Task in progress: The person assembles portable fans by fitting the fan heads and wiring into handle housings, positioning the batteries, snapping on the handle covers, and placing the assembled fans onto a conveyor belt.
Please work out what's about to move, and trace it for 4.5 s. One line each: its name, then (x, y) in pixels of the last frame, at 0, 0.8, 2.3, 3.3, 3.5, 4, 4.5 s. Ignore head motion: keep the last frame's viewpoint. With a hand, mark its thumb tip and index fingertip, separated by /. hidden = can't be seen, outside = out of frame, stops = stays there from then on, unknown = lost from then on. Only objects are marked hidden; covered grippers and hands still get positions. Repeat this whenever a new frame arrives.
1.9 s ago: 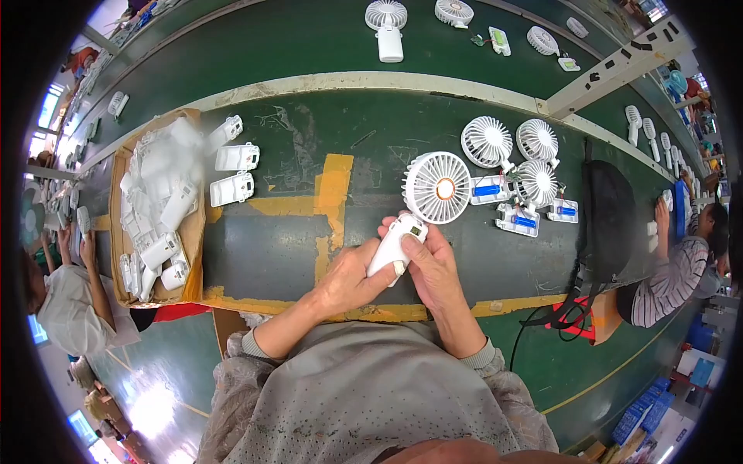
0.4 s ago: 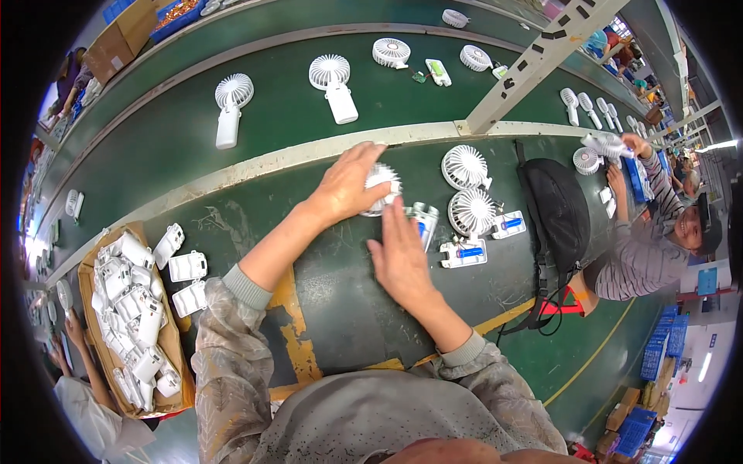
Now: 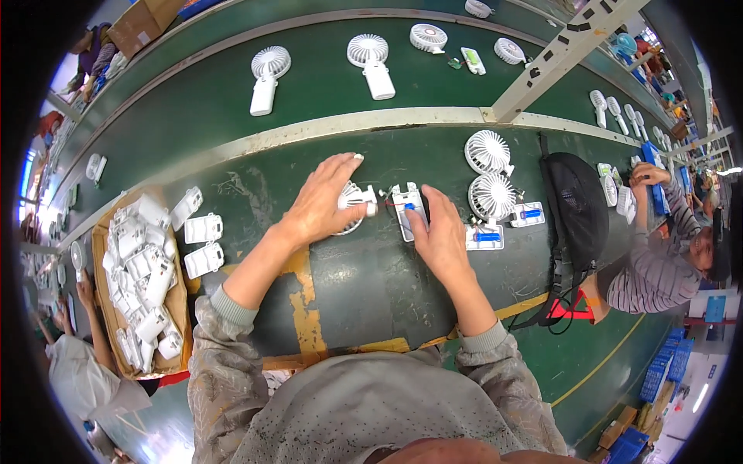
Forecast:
white handheld fan with blue battery: (362, 206) (304, 284) (338, 302) (348, 260) (350, 258) stops
left hand: (365, 211)/(357, 162) (293, 301)/(283, 269) (329, 272)/(327, 241) (347, 288)/(348, 273) (346, 285)/(349, 270) (341, 284)/(339, 277) (341, 279)/(340, 273)
right hand: (411, 214)/(427, 188) (392, 249)/(386, 252) (359, 318)/(353, 311) (364, 270)/(351, 276) (364, 269)/(352, 274) (378, 260)/(355, 268) (371, 261)/(355, 265)

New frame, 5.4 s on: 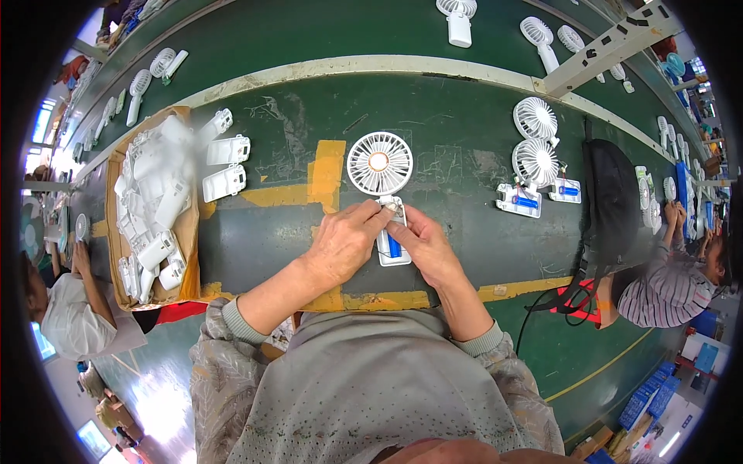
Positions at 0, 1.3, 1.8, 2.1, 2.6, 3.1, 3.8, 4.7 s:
white handheld fan with blue battery: (384, 186) (396, 185) (401, 188) (399, 185) (397, 186) (394, 185) (389, 187) (384, 191)
white handle cover: (224, 182) (224, 182) (224, 182) (230, 179) (335, 222) (335, 218) (374, 231) (380, 231)
left hand: (371, 228)/(389, 212) (380, 238)/(384, 227) (351, 234)/(363, 213) (228, 198)/(230, 186) (331, 231)/(331, 209) (332, 243)/(316, 216) (373, 257)/(355, 216) (381, 262)/(363, 222)
right hand: (389, 223)/(382, 208) (397, 204)/(387, 207) (403, 205)/(391, 207) (401, 203)/(388, 203) (398, 203)/(387, 204) (396, 204)/(384, 204) (397, 223)/(382, 204) (391, 240)/(377, 205)

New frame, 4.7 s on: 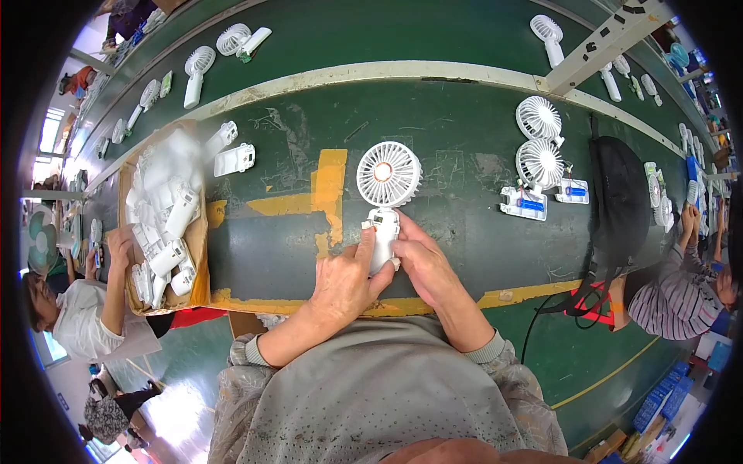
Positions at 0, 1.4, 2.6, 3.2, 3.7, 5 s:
white handheld fan with blue battery: (387, 198) (390, 199) (411, 205) (413, 209) (417, 213) (385, 180)
white handle cover: (382, 238) (383, 237) (390, 248) (390, 251) (393, 254) (382, 223)
left hand: (385, 269)/(366, 229) (389, 272)/(369, 230) (398, 268)/(384, 251) (397, 266)/(382, 258) (397, 268)/(384, 257) (394, 239)/(393, 219)
right hand: (394, 247)/(380, 212) (384, 235)/(381, 211) (403, 239)/(393, 217) (403, 238)/(394, 221) (402, 242)/(396, 224) (382, 212)/(380, 194)

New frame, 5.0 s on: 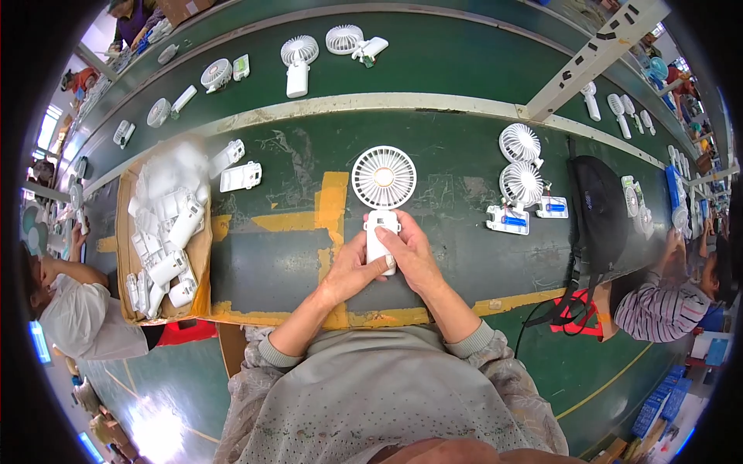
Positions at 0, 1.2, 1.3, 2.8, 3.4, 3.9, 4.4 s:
white handheld fan with blue battery: (383, 202) (409, 140) (410, 139) (399, 93) outside outside (393, 44)
white handle cover: (381, 240) (403, 174) (403, 173) (383, 134) (342, 44) (333, 34) (364, 37)
white handheld fan with green battery: (223, 74) (223, 74) (223, 74) (223, 74) (223, 74) (223, 74) (297, 14)
left hand: (391, 256)/(389, 238) (406, 203)/(404, 185) (406, 203)/(404, 185) (371, 160)/(372, 151) (326, 82)/(331, 75) (338, 69)/(328, 56) (339, 47)/(324, 32)
right hand: (381, 231)/(378, 215) (399, 174)/(397, 162) (399, 175)/(396, 162) (417, 160)/(398, 155) (408, 165)/(393, 161) (406, 169)/(393, 164) (407, 174)/(395, 169)

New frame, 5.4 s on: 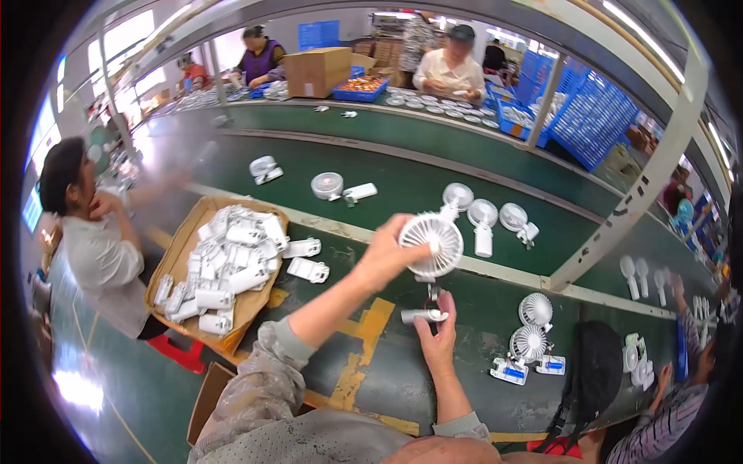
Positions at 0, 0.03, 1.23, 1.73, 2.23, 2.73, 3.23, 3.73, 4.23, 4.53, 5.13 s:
white handheld fan with green battery: (430, 261) (430, 271) (380, 337) (396, 348) (397, 354) (399, 355) (413, 349) stops
left hand: (432, 244)/(420, 221) (436, 258)/(423, 231) (378, 315)/(385, 297) (392, 328)/(396, 317) (394, 337)/(395, 323) (398, 340)/(398, 329) (402, 378)/(410, 362) (391, 368)/(395, 364) (390, 365)/(392, 363) (392, 366)/(392, 364) (390, 368)/(397, 359)
right hand: (417, 319)/(445, 295) (415, 319)/(443, 295) (414, 344)/(392, 353) (396, 375)/(388, 370) (388, 389)/(387, 379) (396, 380)/(390, 374) (410, 369)/(400, 371) (424, 363)/(404, 364) (421, 364)/(403, 364) (418, 366)/(402, 365) (416, 368)/(401, 366)

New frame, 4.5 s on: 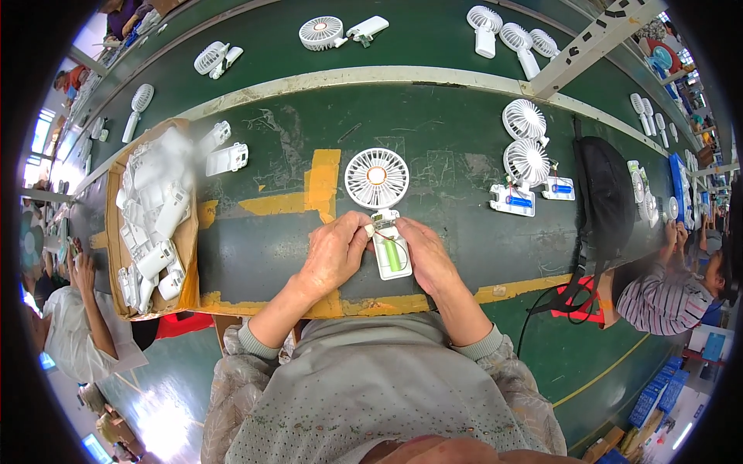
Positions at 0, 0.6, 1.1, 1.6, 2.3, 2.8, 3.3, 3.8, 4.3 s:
left hand: (366, 230)/(366, 228) (365, 234)/(369, 220) (363, 243)/(381, 222) (365, 243)/(380, 220) (366, 248)/(382, 224) (367, 245)/(383, 229) (379, 251)/(387, 238) (378, 249)/(377, 244) (372, 244)/(369, 247)
right hand: (399, 218)/(380, 223) (397, 222)/(379, 224) (385, 239)/(376, 225) (385, 238)/(374, 227) (384, 240)/(375, 225) (382, 239)/(375, 222) (390, 218)/(380, 223) stops

